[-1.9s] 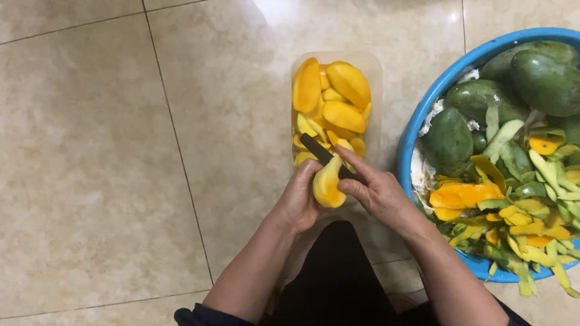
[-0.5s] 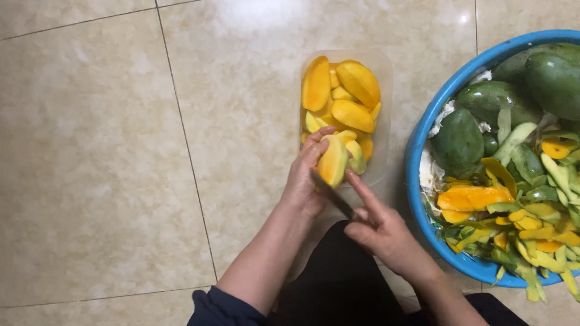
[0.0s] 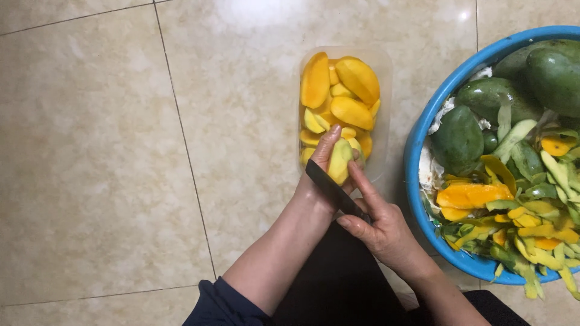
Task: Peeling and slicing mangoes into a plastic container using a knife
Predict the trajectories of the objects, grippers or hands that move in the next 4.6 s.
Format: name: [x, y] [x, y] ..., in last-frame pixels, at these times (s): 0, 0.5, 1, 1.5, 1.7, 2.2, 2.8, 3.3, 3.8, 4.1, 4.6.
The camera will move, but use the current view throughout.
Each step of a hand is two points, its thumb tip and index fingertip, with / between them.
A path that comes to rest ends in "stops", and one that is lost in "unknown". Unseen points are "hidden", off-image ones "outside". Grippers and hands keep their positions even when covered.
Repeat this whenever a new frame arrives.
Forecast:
dark-bladed knife: [341, 196] [338, 188] [335, 194] [335, 184] [336, 183] [352, 181] [352, 188] [357, 190] [361, 182] [361, 186] [356, 186]
peeled mango core: [339, 163] [337, 165] [337, 179] [336, 178] [335, 177] [350, 173] [349, 172] [353, 177] [351, 183] [350, 187] [336, 188]
left hand: [336, 131]/[346, 134] [330, 133]/[340, 149] [343, 132]/[343, 150] [326, 137]/[339, 147] [326, 134]/[342, 147] [348, 189]/[347, 138] [364, 189]/[352, 140] [360, 195]/[354, 139] [366, 195]/[358, 152] [363, 203]/[365, 163] [342, 189]/[349, 190]
right hand: [339, 222]/[351, 166] [332, 203]/[347, 146] [332, 215]/[342, 162] [336, 208]/[349, 154] [338, 206]/[348, 153] [346, 206]/[361, 148] [349, 209]/[357, 151] [351, 208]/[360, 149] [350, 206]/[369, 146] [346, 211]/[359, 144] [339, 217]/[349, 162]

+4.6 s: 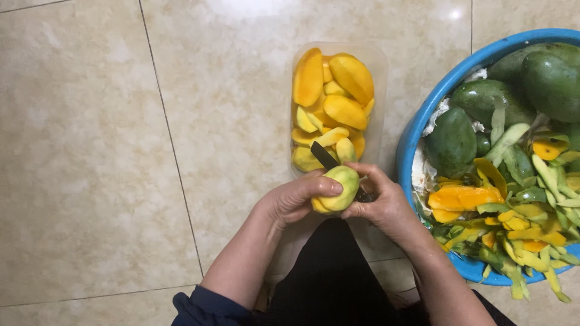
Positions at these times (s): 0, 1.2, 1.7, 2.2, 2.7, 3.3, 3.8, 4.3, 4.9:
dark-bladed knife: [355, 187] [363, 177] [335, 209] [336, 210] [327, 190] [324, 183] [339, 194] [337, 194] [340, 189]
peeled mango core: [334, 190] [302, 188] [303, 159] [306, 154] [315, 157] [323, 165] [333, 172] [330, 179] [325, 181]
broad greenish mango slice: hidden [337, 139] [328, 132] stops
left hand: [341, 191]/[347, 192] [295, 172]/[317, 154] [289, 135]/[309, 123] [292, 130]/[309, 121] [300, 131]/[320, 125] [299, 141]/[323, 137] [306, 146]/[331, 143] [307, 151]/[332, 149] [311, 156]/[333, 155]
right hand: [337, 218]/[347, 162] [342, 170]/[351, 151] [342, 230]/[348, 172] [338, 233]/[351, 181] [324, 208]/[336, 155] [322, 199]/[335, 152] [327, 214]/[343, 155] [334, 213]/[341, 163] [338, 205]/[338, 165]

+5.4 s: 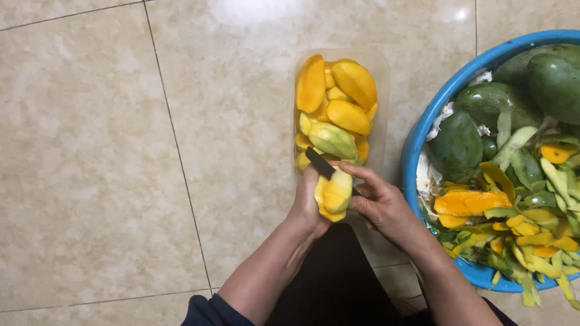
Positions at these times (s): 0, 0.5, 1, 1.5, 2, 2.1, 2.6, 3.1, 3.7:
dark-bladed knife: [348, 186] [352, 188] [349, 179] [350, 175] [363, 167] [359, 168] [366, 169] outside outside
peeled mango core: [332, 195] [333, 194] [327, 190] [327, 192] [304, 192] [297, 188] [305, 176] [462, 189] [451, 191]
narrow yellow-green mango slice: hidden hidden hidden [338, 182] [341, 161] [336, 166] [333, 180] [333, 180] hidden
left hand: [323, 162]/[343, 164] [342, 184]/[344, 188] [337, 165]/[338, 178] [327, 164]/[337, 172] [307, 183]/[312, 170] [301, 178]/[308, 167] [297, 160]/[306, 156] [454, 189]/[465, 148] [422, 138]/[452, 124]
right hand: [346, 205]/[341, 169] [338, 216]/[349, 158] [334, 204]/[344, 159] [341, 194]/[350, 159] [343, 173]/[366, 149] [343, 184]/[366, 151] [354, 197]/[369, 160] [548, 231]/outside outside

